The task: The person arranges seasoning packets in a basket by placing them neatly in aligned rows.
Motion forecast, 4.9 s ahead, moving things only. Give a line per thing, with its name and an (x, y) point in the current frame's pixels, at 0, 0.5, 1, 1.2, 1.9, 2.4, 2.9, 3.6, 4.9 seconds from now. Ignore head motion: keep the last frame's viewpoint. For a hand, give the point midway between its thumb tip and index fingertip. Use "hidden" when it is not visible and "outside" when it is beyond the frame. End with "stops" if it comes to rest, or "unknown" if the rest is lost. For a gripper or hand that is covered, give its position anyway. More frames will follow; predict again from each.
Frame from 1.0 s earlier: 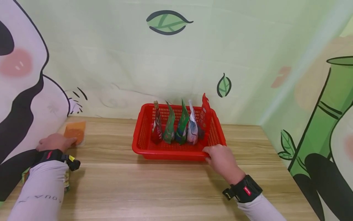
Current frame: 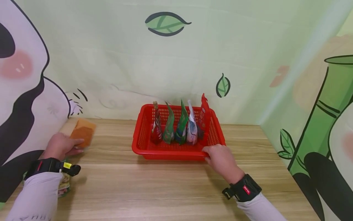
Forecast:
clear packet of orange seasoning: (82, 133) (95, 126) (118, 129) (136, 134) (173, 148) (177, 150) (187, 141) (176, 135) (150, 139)
left hand: (85, 139) (103, 132) (125, 136) (140, 144) (173, 160) (176, 161) (164, 151) (179, 140) (147, 129)
right hand: (199, 152) (199, 152) (192, 152) (187, 151) (178, 152) (174, 152) (182, 143) (173, 148) (195, 154)

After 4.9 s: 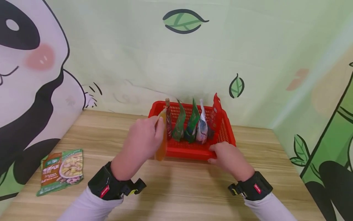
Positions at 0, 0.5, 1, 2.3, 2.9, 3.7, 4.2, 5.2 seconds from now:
clear packet of orange seasoning: (163, 135) (156, 126) (158, 121) (162, 121) stops
left hand: (160, 126) (156, 110) (156, 109) (159, 118) (153, 122) (92, 152) (79, 165) unknown

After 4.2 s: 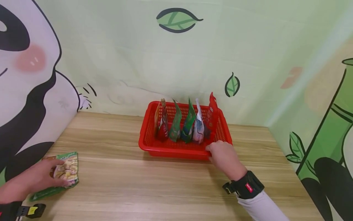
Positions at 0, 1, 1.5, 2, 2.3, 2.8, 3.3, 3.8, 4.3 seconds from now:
green and brown soup seasoning packet: (57, 174) (57, 174) (58, 174) (60, 175) (61, 176) (62, 177) (79, 173) (104, 174) (136, 176)
right hand: (203, 151) (203, 152) (203, 152) (203, 151) (203, 152) (202, 152) (203, 152) (202, 153) (187, 151)

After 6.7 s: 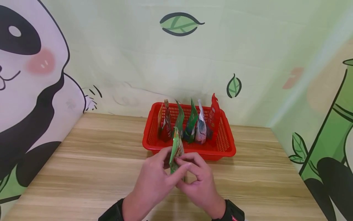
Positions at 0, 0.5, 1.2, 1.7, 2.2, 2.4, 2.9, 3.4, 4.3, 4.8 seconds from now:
green and brown soup seasoning packet: (177, 152) (174, 153) (163, 148) (156, 130) (150, 111) (150, 107) (153, 108) (155, 113) (157, 119) (158, 121)
left hand: (182, 154) (173, 150) (161, 140) (153, 121) (150, 101) (151, 98) (153, 101) (154, 105) (156, 114) (157, 114)
right hand: (171, 164) (169, 166) (197, 150) (201, 153) stops

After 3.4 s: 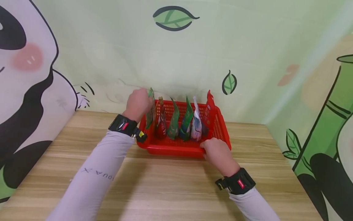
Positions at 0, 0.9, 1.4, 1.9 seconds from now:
green and brown soup seasoning packet: (150, 111) (152, 117) (153, 119) hidden
left hand: (149, 103) (150, 112) (152, 112) unknown

